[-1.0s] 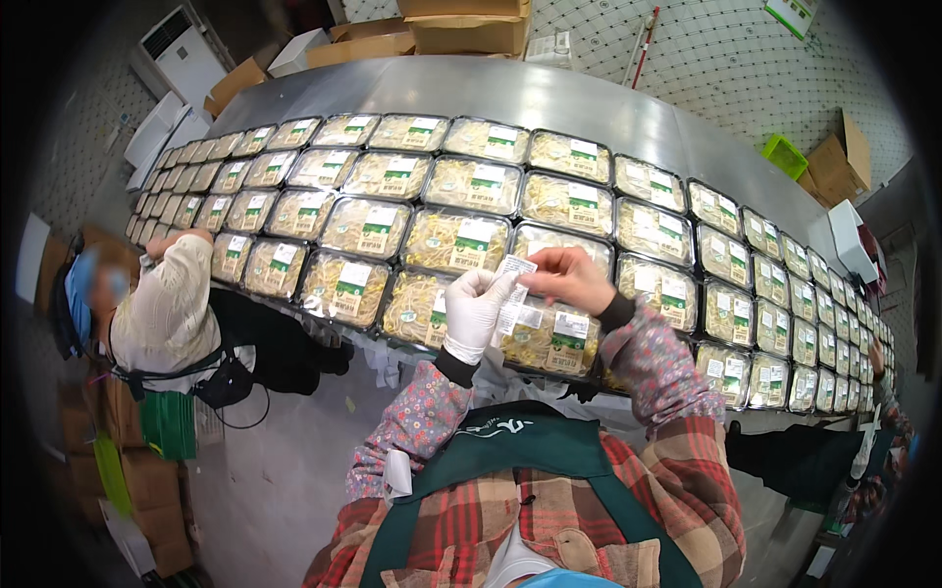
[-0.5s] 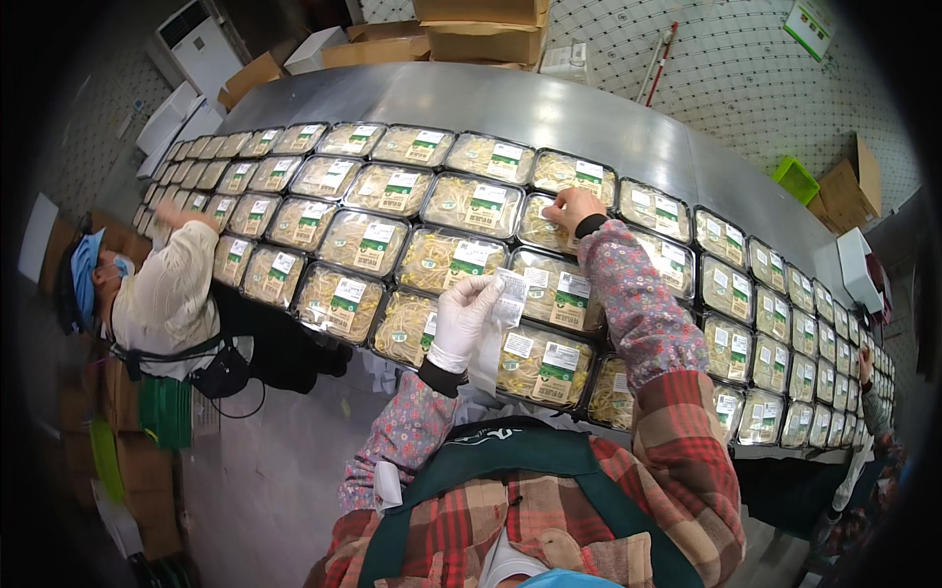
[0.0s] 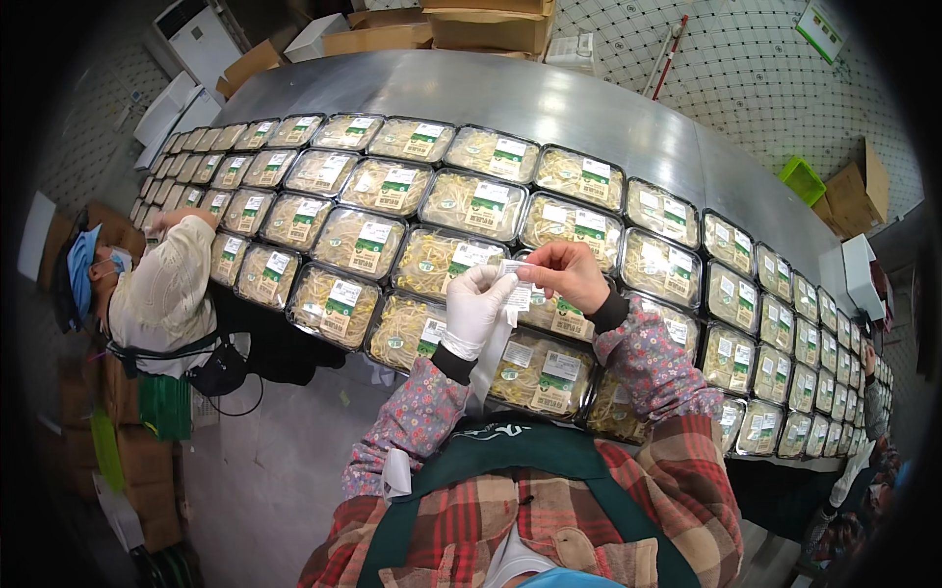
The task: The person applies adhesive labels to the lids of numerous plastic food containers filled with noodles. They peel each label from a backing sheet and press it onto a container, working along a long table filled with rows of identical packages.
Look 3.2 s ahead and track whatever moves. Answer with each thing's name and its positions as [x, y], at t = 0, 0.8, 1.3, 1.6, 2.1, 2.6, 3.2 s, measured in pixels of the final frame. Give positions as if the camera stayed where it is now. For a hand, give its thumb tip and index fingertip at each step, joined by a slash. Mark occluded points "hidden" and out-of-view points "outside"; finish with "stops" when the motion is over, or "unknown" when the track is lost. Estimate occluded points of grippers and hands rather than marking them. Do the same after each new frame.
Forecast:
white label backing strip: [496, 331] [470, 302] [446, 319] [428, 362] [415, 389] [427, 388] [408, 356]
small white printed label: [514, 270] [571, 168] [557, 172] stops
small white printed label: [517, 297] [476, 255] [452, 273] [425, 320] [411, 350] [419, 351] hidden
left hand: [511, 277]/[512, 280] [478, 275]/[482, 269] [454, 300]/[458, 288] [420, 325]/[437, 320] [406, 359]/[419, 359] [415, 367]/[420, 371] [389, 331]/[406, 324]
right hand: [526, 271]/[525, 271] [576, 167]/[595, 166] [478, 296]/[456, 286] [457, 344]/[443, 338] [488, 313]/[483, 315] [439, 362]/[438, 357] [427, 373]/[416, 368]

